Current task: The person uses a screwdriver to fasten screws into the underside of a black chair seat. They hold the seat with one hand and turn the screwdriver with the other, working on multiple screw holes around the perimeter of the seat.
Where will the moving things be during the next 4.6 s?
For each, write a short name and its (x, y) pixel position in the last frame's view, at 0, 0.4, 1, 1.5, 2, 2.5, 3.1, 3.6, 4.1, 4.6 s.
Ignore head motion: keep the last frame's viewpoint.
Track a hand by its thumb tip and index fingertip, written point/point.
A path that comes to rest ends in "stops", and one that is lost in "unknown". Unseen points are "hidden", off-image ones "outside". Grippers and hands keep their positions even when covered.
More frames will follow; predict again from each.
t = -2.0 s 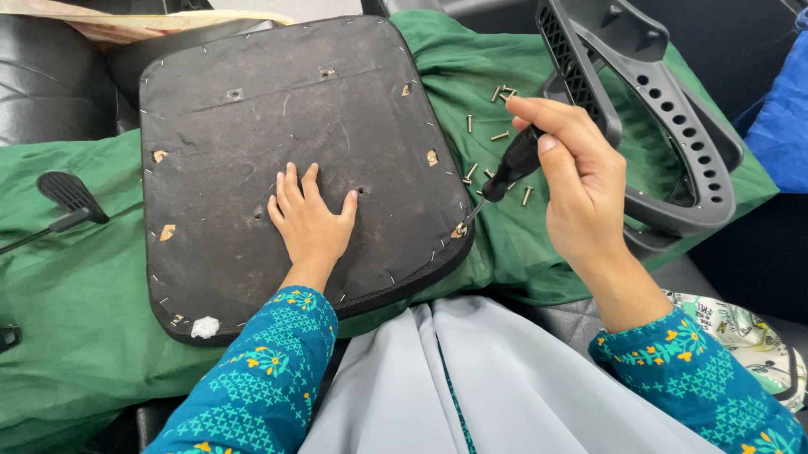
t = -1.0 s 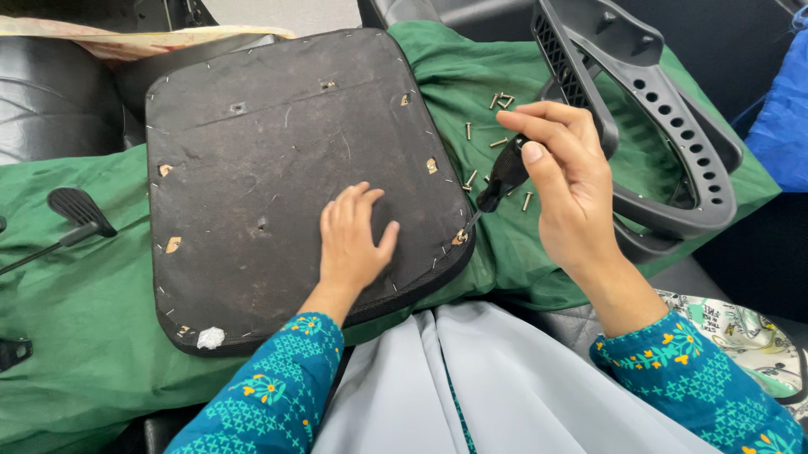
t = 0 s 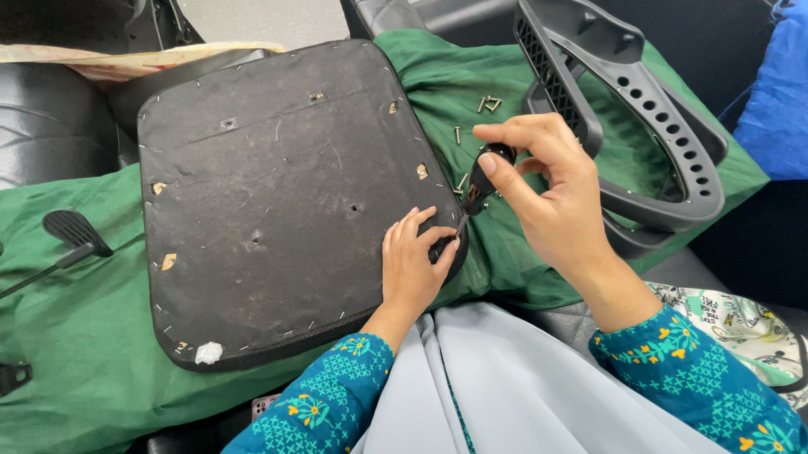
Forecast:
black-handled screwdriver: (481, 184) (481, 181) (496, 185) (495, 185) (497, 189) (495, 190) (495, 180) stops
left hand: (456, 243)/(450, 235) (452, 243)/(441, 220) (390, 220)/(366, 189) (388, 219)/(366, 191) unknown
right hand: (490, 159)/(483, 134) (495, 155)/(479, 131) (493, 158)/(488, 134) (492, 162)/(484, 137) (498, 160)/(488, 137) (494, 158)/(489, 137) (516, 159)/(498, 122) (517, 163)/(493, 132) (511, 162)/(488, 134) (512, 156)/(496, 124)

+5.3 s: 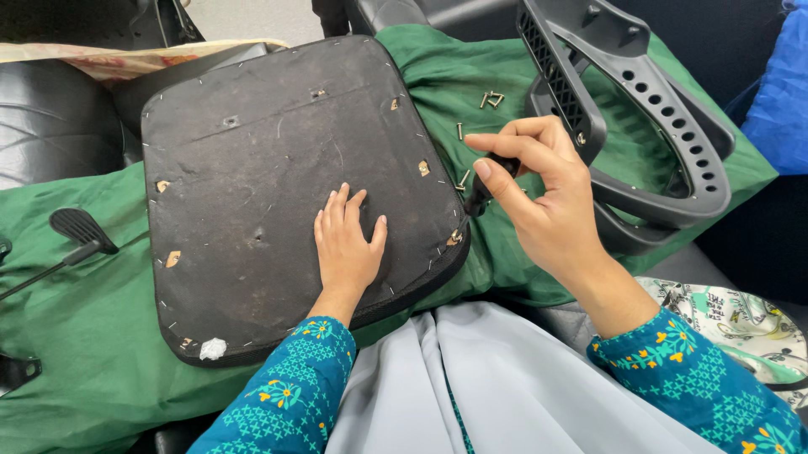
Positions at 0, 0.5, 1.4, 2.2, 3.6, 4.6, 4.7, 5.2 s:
black-handled screwdriver: (482, 188) (485, 186) (480, 183) (477, 184) (481, 193) (471, 178) stops
right hand: (480, 163)/(472, 134) (488, 152)/(476, 131) (490, 158)/(473, 135) (486, 164)/(468, 133) (479, 166)/(471, 145) (498, 156)/(474, 124) (487, 153)/(469, 123) (488, 151)/(469, 124)

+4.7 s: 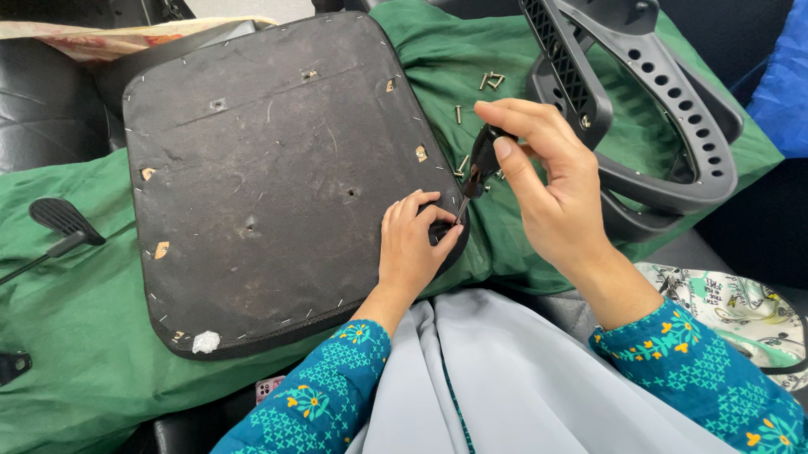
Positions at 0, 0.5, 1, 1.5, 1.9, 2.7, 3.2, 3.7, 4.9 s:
left hand: (458, 229)/(447, 222) (457, 228)/(448, 220) (455, 229)/(448, 220) (455, 229)/(448, 220) (453, 227)/(448, 218) (314, 193)/(272, 172) stops
right hand: (500, 142)/(481, 109) (502, 140)/(481, 110) (498, 144)/(486, 117) (490, 140)/(481, 120) (508, 132)/(484, 110) (503, 135)/(488, 112) (497, 139)/(490, 120) (505, 136)/(492, 102) (502, 126)/(486, 100)

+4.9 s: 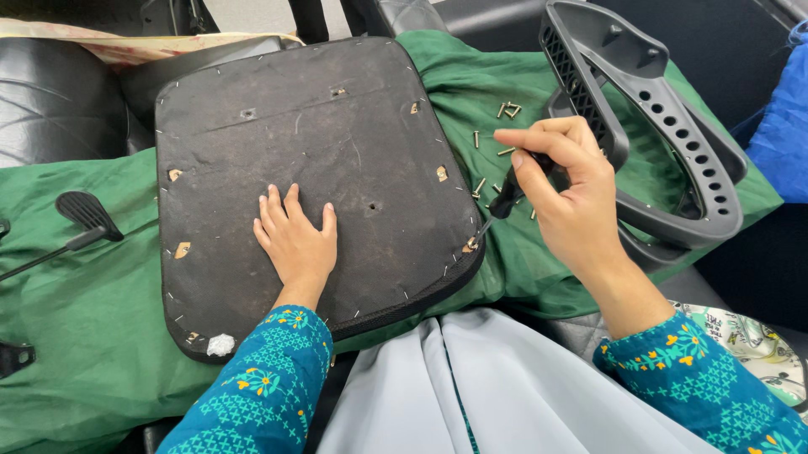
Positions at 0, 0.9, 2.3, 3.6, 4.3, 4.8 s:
left hand: (329, 208)/(290, 186) (330, 210)/(292, 188) (343, 211)/(315, 187) (468, 253)/(462, 243) stops
right hand: (518, 156)/(504, 132) (536, 165)/(514, 131) (500, 168)/(491, 154) (521, 150)/(501, 124) (519, 152)/(501, 126) (527, 161)/(503, 130)

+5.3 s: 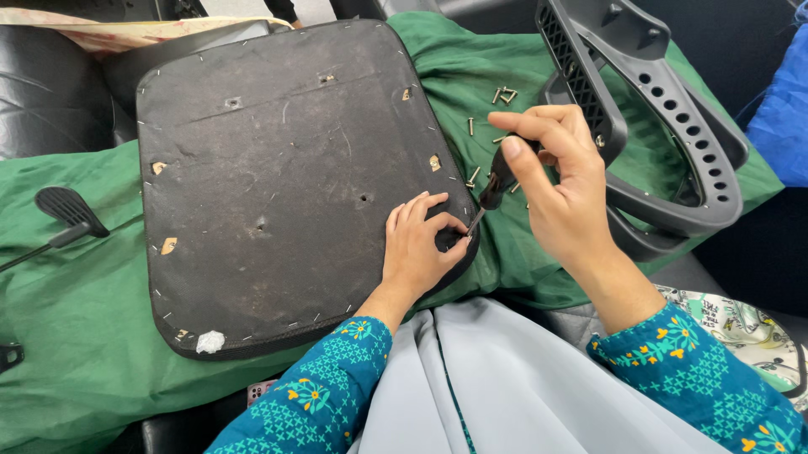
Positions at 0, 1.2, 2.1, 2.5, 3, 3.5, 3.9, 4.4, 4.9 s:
black-handled screwdriver: (497, 180) (494, 184) (497, 183) (498, 178) (499, 178) (497, 189) (506, 187) (512, 185) (520, 146)
right hand: (509, 145)/(497, 120) (499, 149)/(490, 132) (488, 156)/(493, 137) (497, 167)/(498, 115) (507, 150)/(504, 109) (491, 159)/(493, 138) (514, 155)/(512, 128) (514, 161)/(533, 121) (545, 170)/(562, 146)

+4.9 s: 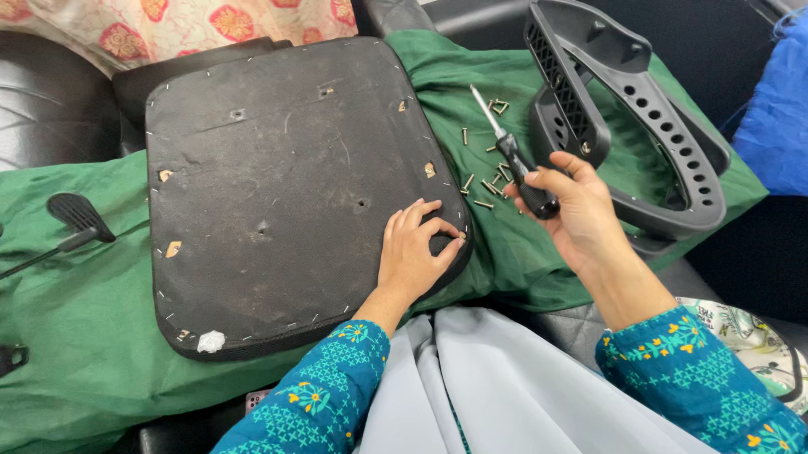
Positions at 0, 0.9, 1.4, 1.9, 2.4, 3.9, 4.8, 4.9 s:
black-handled screwdriver: (510, 154) (476, 169) (462, 162) (475, 153) (490, 155) (438, 80) (445, 84) (443, 84)
small silver screw: hidden hidden hidden hidden (474, 161) (412, 88) stops
left hand: (458, 243)/(452, 236) (420, 207)/(396, 172) (410, 158)/(388, 126) (419, 129)/(408, 97) (420, 128)/(409, 95) (411, 101)/(407, 88) (412, 103)/(413, 93) (413, 102)/(411, 93)
right hand: (534, 177)/(550, 154) (471, 198)/(474, 179) (465, 184)/(468, 175) (468, 177)/(473, 172) (480, 166)/(479, 164) (415, 85)/(415, 92) (425, 87)/(420, 92) (423, 86)/(419, 91)

